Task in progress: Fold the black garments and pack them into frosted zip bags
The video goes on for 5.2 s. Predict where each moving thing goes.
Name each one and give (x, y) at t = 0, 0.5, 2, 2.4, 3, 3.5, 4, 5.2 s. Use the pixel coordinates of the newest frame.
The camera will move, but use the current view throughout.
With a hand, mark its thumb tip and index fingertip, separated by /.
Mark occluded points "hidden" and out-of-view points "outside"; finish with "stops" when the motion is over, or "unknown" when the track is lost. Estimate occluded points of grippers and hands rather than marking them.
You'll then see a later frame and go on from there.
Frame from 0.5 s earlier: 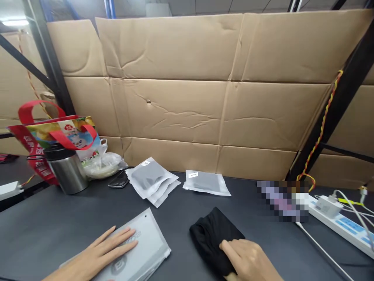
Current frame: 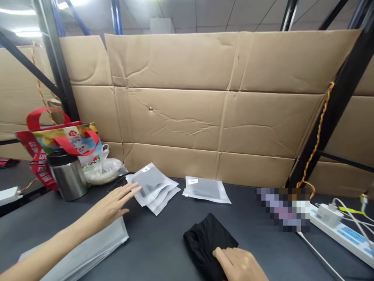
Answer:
frosted zip bag: (206, 190) (206, 190) (206, 190) (206, 190) (206, 190) (206, 190) (211, 186) (185, 218)
frosted zip bag: (149, 181) (156, 176) stops
frosted zip bag: (162, 195) (170, 189) (156, 191) stops
frosted zip bag: (165, 202) (170, 195) (151, 194) stops
black garment: (209, 244) (191, 239) (200, 230) (196, 230) (186, 248) (192, 236) (182, 254) (182, 254)
left hand: (128, 206)/(139, 191) (169, 191)/(176, 179) (163, 204)/(160, 213) (157, 219)/(158, 222) (153, 216)/(162, 212) (167, 235)/(178, 219) (203, 190)/(206, 183) (164, 229)/(172, 231)
right hand: (217, 264)/(221, 269) (177, 272)/(192, 239) (252, 215)/(247, 210) (240, 215)/(235, 215) (216, 222)/(211, 216) (213, 230)/(207, 215) (214, 229)/(207, 214) (184, 228)/(181, 232)

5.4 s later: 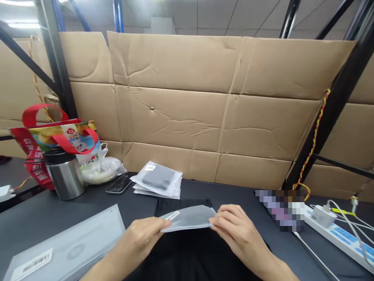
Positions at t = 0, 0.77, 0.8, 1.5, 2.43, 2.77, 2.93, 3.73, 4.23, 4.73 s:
large frosted zip bag: (70, 248) (70, 248) (70, 248) (70, 248) (70, 248) (100, 259) hidden hidden hidden hidden
frosted zip bag: (190, 218) (194, 216) (193, 216) (201, 218) (124, 231) (100, 235) (100, 234) (102, 232) stops
black garment: hidden (194, 222) (193, 222) (194, 237) (195, 245) (195, 248) (196, 245) (206, 234) (206, 234) (204, 236)
left hand: (162, 226)/(171, 228) (166, 226)/(172, 224) (167, 226)/(172, 224) (164, 234)/(185, 218) unknown
right hand: (216, 225)/(211, 227) (217, 228)/(209, 231) (217, 229)/(208, 233) (208, 243)/(196, 232) (196, 280)/(183, 260) outside/(186, 256) (195, 275)/(186, 251) (231, 216)/(227, 204) (235, 216)/(237, 214) (241, 229)/(241, 226)

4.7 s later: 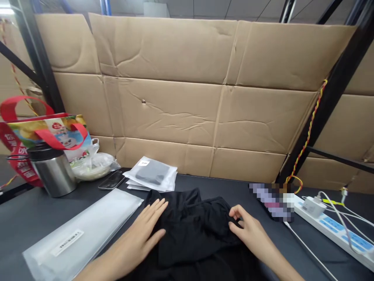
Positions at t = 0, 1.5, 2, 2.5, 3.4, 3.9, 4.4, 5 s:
frosted zip bag: (151, 172) (151, 172) (151, 172) (151, 172) (151, 172) (151, 172) (151, 172) (159, 167)
black garment: (196, 230) (195, 219) (190, 229) (200, 251) (187, 231) (193, 234) stops
left hand: (162, 231)/(168, 205) (161, 199)/(159, 198) (155, 205)/(157, 204) unknown
right hand: (232, 222)/(233, 219) (241, 204)/(238, 192) (232, 211)/(228, 213) (257, 234)/(255, 236) (205, 184)/(204, 182) (219, 214)/(216, 200) stops

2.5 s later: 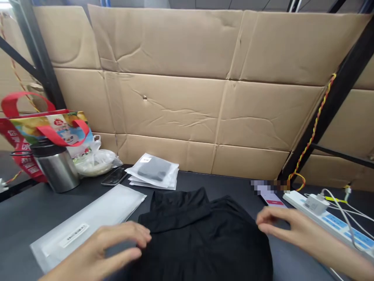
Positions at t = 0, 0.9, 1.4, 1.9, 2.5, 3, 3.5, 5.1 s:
frosted zip bag: (153, 169) (153, 169) (153, 169) (153, 169) (160, 164) (202, 197) (203, 196) (195, 189)
black garment: (202, 246) (189, 227) (195, 230) stops
right hand: (259, 231)/(257, 232) (207, 181)/(205, 179) (220, 211)/(218, 197) (221, 211)/(220, 197) (223, 210)/(219, 197) (228, 205)/(216, 197) (188, 214)/(181, 214) (198, 248)/(197, 242)

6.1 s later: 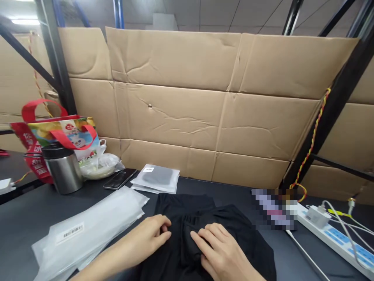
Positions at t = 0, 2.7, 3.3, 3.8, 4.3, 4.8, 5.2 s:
black garment: (199, 238) (205, 253) (192, 223) (193, 234) (182, 226) stops
right hand: (205, 251)/(191, 235) (262, 232)/(258, 228) (219, 185)/(218, 188) (207, 219)/(205, 205) (211, 215)/(211, 202) (184, 186)/(182, 184) (146, 189)/(147, 176)

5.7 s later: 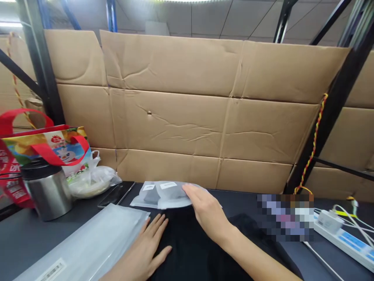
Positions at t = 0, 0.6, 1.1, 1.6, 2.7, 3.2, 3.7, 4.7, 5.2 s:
frosted zip bag: (178, 194) (218, 227) (214, 225) (220, 225) (210, 208) (167, 228) (87, 265) stops
black garment: hidden hidden hidden (213, 231) (217, 253) (216, 264) (213, 263) (205, 246) (216, 240)
left hand: (168, 247)/(172, 222) (193, 240)/(201, 243) (182, 239)/(188, 247) (185, 240)/(190, 248) (177, 197)/(193, 189) unknown
right hand: (197, 202)/(182, 190) (225, 233)/(210, 219) (237, 219)/(231, 222) (234, 233)/(229, 240) outside/(216, 276) outside/(209, 272) (222, 278)/(204, 261) (237, 244)/(233, 225) (267, 217)/(260, 209)

